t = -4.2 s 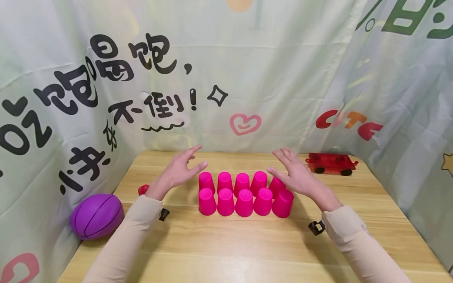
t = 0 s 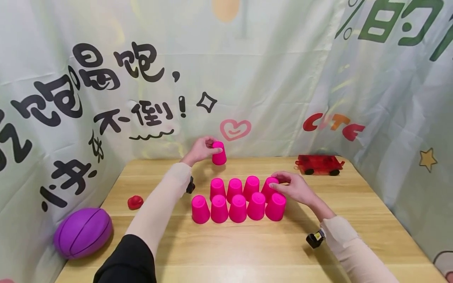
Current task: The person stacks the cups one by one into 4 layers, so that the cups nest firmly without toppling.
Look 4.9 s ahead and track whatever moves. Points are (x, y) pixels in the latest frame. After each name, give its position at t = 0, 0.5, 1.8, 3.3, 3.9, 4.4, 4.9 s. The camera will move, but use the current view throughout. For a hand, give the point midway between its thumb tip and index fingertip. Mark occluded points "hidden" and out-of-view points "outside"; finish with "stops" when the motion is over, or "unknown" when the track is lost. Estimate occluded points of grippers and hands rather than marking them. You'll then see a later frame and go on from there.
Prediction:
pink plastic cup: (219, 153) (221, 162) stops
pink plastic cup: (270, 187) (270, 186) (270, 187) (271, 186) (269, 180) (260, 162) (250, 157)
left hand: (223, 147) (226, 155) (228, 155) (201, 185) (200, 201) (201, 203) (202, 205)
right hand: (275, 182) (275, 182) (275, 183) (274, 183) (273, 175) (264, 157) (253, 151)

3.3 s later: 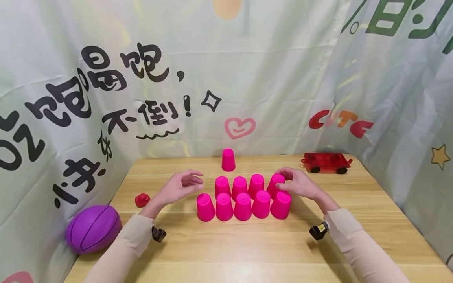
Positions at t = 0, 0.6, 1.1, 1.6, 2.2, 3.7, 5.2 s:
pink plastic cup: (276, 184) (274, 178) (265, 160) (254, 155) (247, 156) (243, 160) (242, 160)
pink plastic cup: (205, 208) (205, 208) (205, 208) (205, 207) (206, 207) (205, 207) (199, 188)
left hand: (206, 183) (205, 199) (206, 201) (207, 203) (209, 205) (209, 206) (203, 186)
right hand: (279, 181) (278, 173) (269, 156) (258, 150) (249, 151) (244, 155) (270, 167)

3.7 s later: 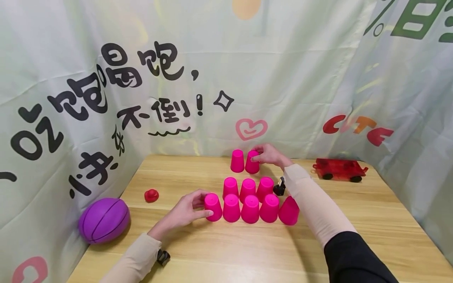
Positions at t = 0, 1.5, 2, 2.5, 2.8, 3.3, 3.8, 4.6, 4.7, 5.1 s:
pink plastic cup: (213, 208) (208, 188) (213, 174) (217, 165) (219, 162) (223, 161) stops
left hand: (217, 206) (212, 186) (217, 171) (221, 162) (223, 159) stops
right hand: (254, 157) (281, 170) (293, 190) (296, 202) (294, 205) (292, 209) stops

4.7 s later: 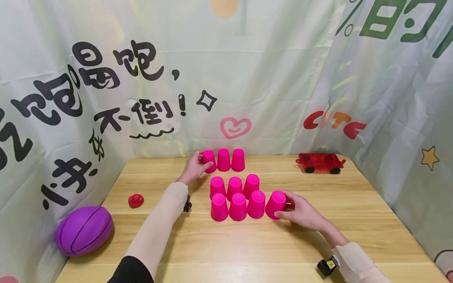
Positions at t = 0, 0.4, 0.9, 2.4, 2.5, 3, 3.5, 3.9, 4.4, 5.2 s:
pink plastic cup: (275, 205) (275, 205) (277, 194) (262, 165) (261, 164) (255, 161) stops
left hand: (212, 158) (210, 157) (204, 160) (218, 185) stops
right hand: (279, 205) (278, 205) (280, 193) (265, 162) (263, 162) (258, 159) stops

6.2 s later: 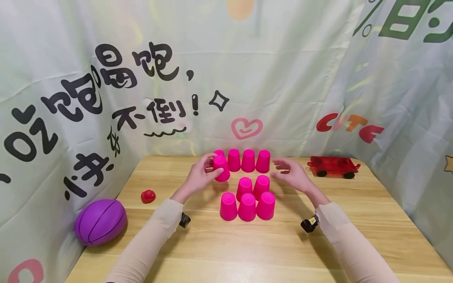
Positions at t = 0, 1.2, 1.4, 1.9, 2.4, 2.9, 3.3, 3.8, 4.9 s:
pink plastic cup: (221, 168) (223, 145) stops
pink plastic cup: (261, 185) (261, 185) (261, 185) (262, 185) (262, 185) (262, 185) (262, 184) (262, 180) (263, 150)
left hand: (224, 164) (226, 140) (226, 140) (227, 140) (229, 139) (229, 139) (229, 138) (219, 143) (226, 187)
right hand: (277, 168) (271, 188) (271, 189) (269, 189) (269, 190) (269, 190) (269, 188) (268, 182) (266, 153)

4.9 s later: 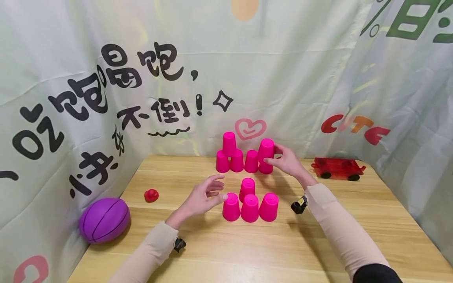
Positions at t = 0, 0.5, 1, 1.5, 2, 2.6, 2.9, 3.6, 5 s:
pink plastic cup: (231, 207) (231, 207) (231, 207) (231, 207) (232, 207) (232, 207) (231, 207) (233, 175) (245, 151)
left hand: (229, 187) (234, 197) (234, 201) (236, 204) (238, 206) (238, 205) (238, 204) (238, 174) (251, 147)
right hand: (270, 153) (269, 150) (267, 149) (267, 149) (267, 148) (273, 146) (277, 150) (283, 170) (282, 204)

